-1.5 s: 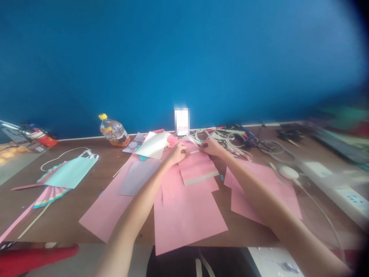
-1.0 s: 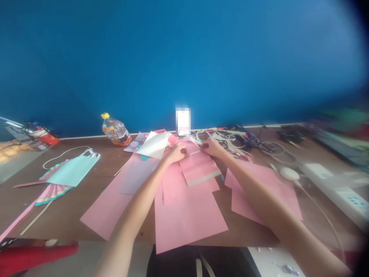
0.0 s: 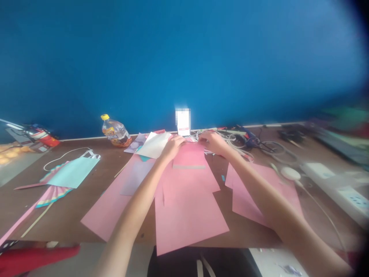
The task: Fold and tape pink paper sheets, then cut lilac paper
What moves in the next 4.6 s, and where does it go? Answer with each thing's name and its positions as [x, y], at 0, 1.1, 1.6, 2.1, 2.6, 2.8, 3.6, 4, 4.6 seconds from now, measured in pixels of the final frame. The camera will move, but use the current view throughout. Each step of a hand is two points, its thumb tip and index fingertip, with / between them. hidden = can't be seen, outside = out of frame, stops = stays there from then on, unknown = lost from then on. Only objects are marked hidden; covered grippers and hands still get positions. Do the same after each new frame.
creased pink paper sheet with tape strips: [190, 155] [194, 138] [196, 140] [200, 142] [198, 143] [196, 144] [193, 144] [199, 144] [196, 145]
left hand: [187, 142]/[189, 143] [182, 137]/[185, 134] [184, 136]/[187, 135] [191, 140]/[191, 140] [191, 139]/[190, 140] [188, 136]/[187, 137] [187, 135]/[185, 137] [187, 136]/[184, 141] [186, 135]/[185, 135]
right hand: [201, 141]/[200, 143] [208, 127]/[206, 127] [209, 125]/[207, 125] [208, 125]/[206, 125] [203, 129]/[202, 126] [204, 131]/[201, 126] [204, 134]/[202, 124] [206, 131]/[204, 120] [206, 130]/[204, 122]

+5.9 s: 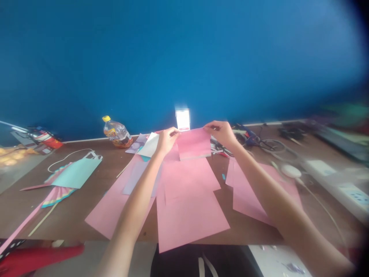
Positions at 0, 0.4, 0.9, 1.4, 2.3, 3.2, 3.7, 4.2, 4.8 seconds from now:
creased pink paper sheet with tape strips: [194, 144] [194, 143] [192, 142] [196, 147] [201, 153] stops
left hand: [181, 133]/[182, 134] [181, 131]/[181, 133] [177, 130]/[179, 127] [180, 131]/[178, 137] [191, 140]/[193, 143] [199, 138]/[197, 143] [197, 135]/[196, 141] [194, 133]/[190, 142] [194, 135]/[185, 143]
right hand: [206, 128]/[204, 129] [206, 128]/[206, 129] [210, 127]/[208, 124] [207, 127]/[207, 129] [201, 133]/[199, 127] [201, 132]/[197, 127] [201, 131]/[197, 125] [202, 132]/[198, 125] [204, 134]/[200, 128]

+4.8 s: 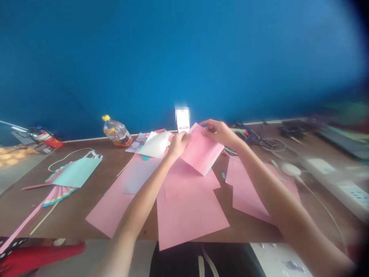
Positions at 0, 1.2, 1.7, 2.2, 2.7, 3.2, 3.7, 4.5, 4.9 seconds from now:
creased pink paper sheet with tape strips: [201, 150] [197, 147] [185, 138] [197, 137] [199, 146] [197, 146] [201, 147] [196, 151] [193, 151]
left hand: [193, 134]/[185, 142] [185, 134]/[181, 138] [169, 130]/[168, 130] [200, 142]/[195, 129] [196, 142]/[196, 130] [193, 136]/[191, 139] [193, 137]/[194, 132] [192, 139]/[191, 141] [189, 138]/[188, 141]
right hand: [204, 132]/[199, 126] [200, 135]/[199, 130] [201, 135]/[199, 124] [203, 127]/[206, 126] [202, 131]/[201, 125] [202, 130]/[201, 128] [203, 128]/[201, 126] [201, 131]/[199, 128] [202, 133]/[201, 134]

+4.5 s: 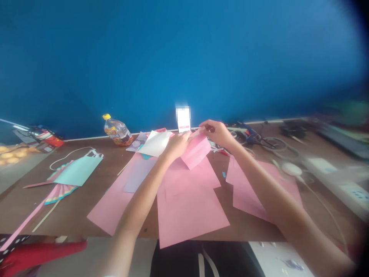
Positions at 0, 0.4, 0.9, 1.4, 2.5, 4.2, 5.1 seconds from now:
creased pink paper sheet with tape strips: [196, 150] [193, 150] [191, 138] [195, 143] [198, 148] [190, 132] [194, 137]
left hand: [193, 138]/[191, 140] [189, 138]/[189, 140] [178, 133]/[183, 133] [189, 136]/[190, 133] [192, 137]/[190, 142] [181, 126]/[172, 118] [183, 128]/[183, 127]
right hand: [202, 131]/[199, 127] [202, 132]/[202, 133] [203, 129]/[203, 128] [204, 126]/[206, 128] [202, 128]/[202, 131] [205, 126]/[206, 125] [209, 121]/[209, 118]

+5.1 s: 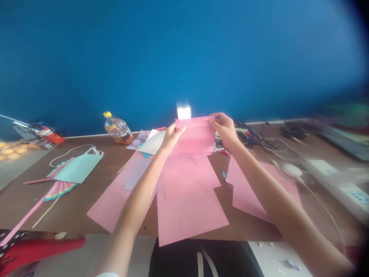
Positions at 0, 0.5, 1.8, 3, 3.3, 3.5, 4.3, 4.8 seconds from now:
creased pink paper sheet with tape strips: [195, 136] [201, 143] [199, 149] [196, 145] [198, 143] [197, 142] [199, 145] [198, 130]
left hand: [184, 127]/[184, 127] [190, 133]/[189, 131] [196, 135]/[194, 140] [194, 131]/[195, 135] unknown
right hand: [210, 121]/[210, 118] [208, 122]/[208, 122] [204, 128]/[200, 123] [202, 132]/[200, 121] [203, 131]/[201, 120] [203, 133]/[200, 122] [203, 132]/[200, 128] [210, 128]/[206, 125]

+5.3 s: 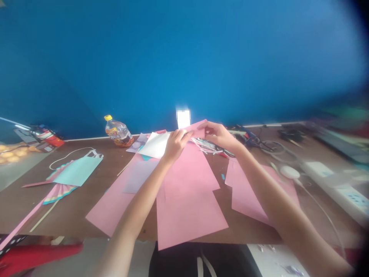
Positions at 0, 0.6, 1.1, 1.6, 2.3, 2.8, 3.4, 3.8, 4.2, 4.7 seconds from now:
creased pink paper sheet with tape strips: [196, 130] [194, 136] [197, 134] [197, 133] [193, 136] [194, 139] [191, 140] [190, 139] [187, 138] [185, 138]
left hand: [187, 137]/[193, 132] [190, 137]/[192, 134] [188, 137]/[183, 143] [186, 133]/[186, 135] [187, 142]/[186, 140] [187, 143]/[186, 143] [184, 142]/[184, 143] unknown
right hand: [206, 136]/[199, 131] [199, 133]/[199, 135] [209, 126]/[211, 131] [209, 124]/[212, 128] [203, 141]/[204, 137] [206, 141]/[208, 145] [202, 137]/[206, 142] [200, 138]/[204, 141] [197, 139]/[203, 129] [193, 145]/[197, 140]

